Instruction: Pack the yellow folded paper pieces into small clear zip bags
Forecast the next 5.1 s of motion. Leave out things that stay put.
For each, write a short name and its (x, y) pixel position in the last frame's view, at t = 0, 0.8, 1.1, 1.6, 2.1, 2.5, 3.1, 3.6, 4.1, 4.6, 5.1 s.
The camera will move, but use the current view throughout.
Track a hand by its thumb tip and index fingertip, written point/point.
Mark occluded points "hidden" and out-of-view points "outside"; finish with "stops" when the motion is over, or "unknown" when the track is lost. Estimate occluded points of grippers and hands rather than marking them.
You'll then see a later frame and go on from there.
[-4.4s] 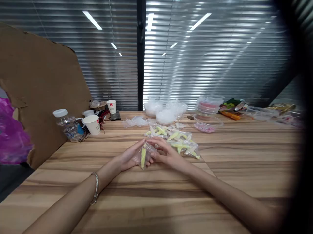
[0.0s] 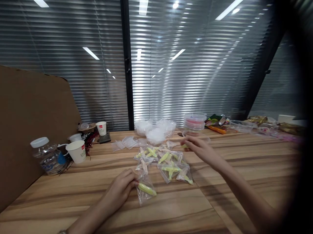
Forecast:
small clear zip bag with yellow paper: (145, 189) (145, 189) (145, 191) (143, 198) stops
yellow folded paper piece: hidden (154, 184) (157, 188) (155, 196) (153, 192) (152, 190) (149, 188) (152, 191) (155, 195) (153, 190) (151, 191)
left hand: (137, 181)/(138, 186) (136, 184)/(142, 178) (136, 183)/(142, 176) (138, 188)/(145, 186) (141, 189)/(147, 186) (142, 193)/(151, 189) (139, 189)/(148, 186) (145, 192)/(148, 194) (143, 186)/(147, 187) (143, 180)/(144, 181) (147, 184)/(144, 183)
right hand: (189, 143)/(189, 146) (158, 168)/(151, 171) (155, 174)/(146, 178) (149, 191)/(148, 186) (149, 187)/(149, 183) (149, 185)/(149, 182) (150, 189)/(148, 184) (150, 193)/(148, 187) (150, 191)/(148, 183) (152, 194)/(151, 184) (151, 190)/(149, 186)

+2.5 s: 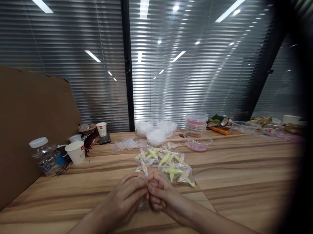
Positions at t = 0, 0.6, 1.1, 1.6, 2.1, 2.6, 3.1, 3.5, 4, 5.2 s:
left hand: (141, 196)/(150, 192) (138, 192)/(147, 188) (144, 195)/(148, 197) (142, 189)/(146, 189) (142, 182)/(143, 183) (146, 186)/(143, 185) (147, 189)/(146, 185) (147, 189)/(145, 183) (146, 186)/(146, 181) (149, 196)/(144, 192)
right hand: (148, 188)/(148, 184) (149, 191)/(148, 186) (149, 196)/(147, 189) (149, 194)/(147, 185) (151, 197)/(151, 186) (151, 193)/(148, 188) (151, 196)/(149, 191) (149, 195)/(148, 189) (153, 189)/(150, 182) (150, 200)/(149, 193)

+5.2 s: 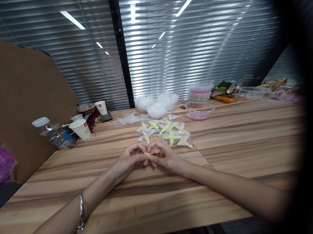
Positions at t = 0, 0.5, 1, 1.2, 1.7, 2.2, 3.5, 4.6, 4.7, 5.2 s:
yellow folded paper piece: (149, 156) (149, 150) (149, 150) (149, 150) (151, 145) (151, 146) (149, 148) stops
left hand: (149, 156)/(145, 153) (147, 151)/(145, 147) (147, 152)/(148, 146) (146, 152)/(147, 146) (147, 151)/(148, 149) (146, 152)/(151, 150) (147, 154)/(150, 153) (146, 150)/(147, 148) stops
right hand: (150, 158)/(150, 154) (152, 153)/(151, 148) (153, 151)/(151, 146) (153, 150)/(151, 146) (156, 146)/(154, 142) (155, 148)/(153, 144) (154, 151)/(151, 147) (153, 153)/(148, 143) (152, 153)/(148, 143) (151, 155)/(147, 146)

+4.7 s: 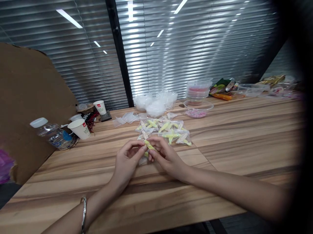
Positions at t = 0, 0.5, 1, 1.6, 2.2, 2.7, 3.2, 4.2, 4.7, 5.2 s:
yellow folded paper piece: (150, 146) (149, 148) (149, 148) (148, 152) (149, 147) (149, 148) (148, 149) (148, 153) (148, 153) (147, 155)
left hand: (146, 148)/(145, 145) (146, 148)/(143, 147) (145, 147)/(141, 146) (147, 150)/(148, 145) (145, 148)/(146, 140) (146, 148)/(145, 143) (146, 148)/(145, 145) (146, 153)/(143, 150) (146, 154)/(143, 148) (147, 156)/(150, 147)
right hand: (152, 151)/(147, 142) (150, 153)/(146, 144) (151, 153)/(146, 144) (150, 157)/(145, 152) (151, 152)/(148, 145) (150, 153)/(147, 145) (150, 153)/(148, 146) (152, 156)/(151, 153) (152, 156)/(151, 155) (152, 159)/(151, 157)

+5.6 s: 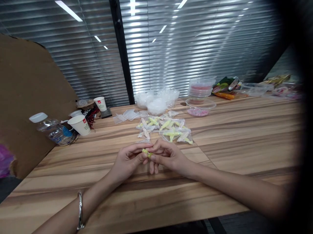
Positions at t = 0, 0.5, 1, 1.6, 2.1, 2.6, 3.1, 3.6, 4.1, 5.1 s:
yellow folded paper piece: (148, 153) (147, 154) (146, 154) (146, 154) (145, 154) (145, 153) (147, 153) (148, 149) (148, 147) (155, 140)
left hand: (148, 154)/(152, 146) (149, 155)/(151, 146) (149, 155)/(151, 149) (148, 157)/(151, 151) (149, 155)/(150, 151) (149, 154)/(150, 151) (149, 153)/(150, 149) (148, 149)/(150, 143) (145, 143)/(149, 139) (146, 144)/(144, 138)
right hand: (152, 158)/(152, 156) (151, 159)/(151, 156) (151, 159)/(150, 159) (151, 160)/(149, 160) (151, 161)/(149, 160) (151, 160)/(148, 158) (151, 159)/(148, 156) (151, 155)/(148, 150) (152, 151)/(149, 145) (157, 137)/(159, 138)

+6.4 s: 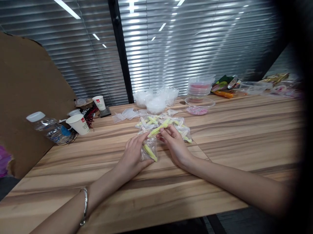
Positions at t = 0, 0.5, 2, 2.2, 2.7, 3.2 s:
yellow folded paper piece: (155, 131) (157, 132) (155, 138) (154, 139) (153, 137) (153, 135)
left hand: (153, 160)/(149, 132) (153, 159)/(151, 133) (152, 159)/(153, 137) (153, 160)/(153, 138) (155, 159)/(149, 131) (151, 151)/(147, 132)
right hand: (162, 130)/(163, 131) (163, 129)/(163, 132) (153, 140)/(155, 142) (155, 137)/(159, 141) (157, 133)/(160, 139) (162, 128)/(162, 138)

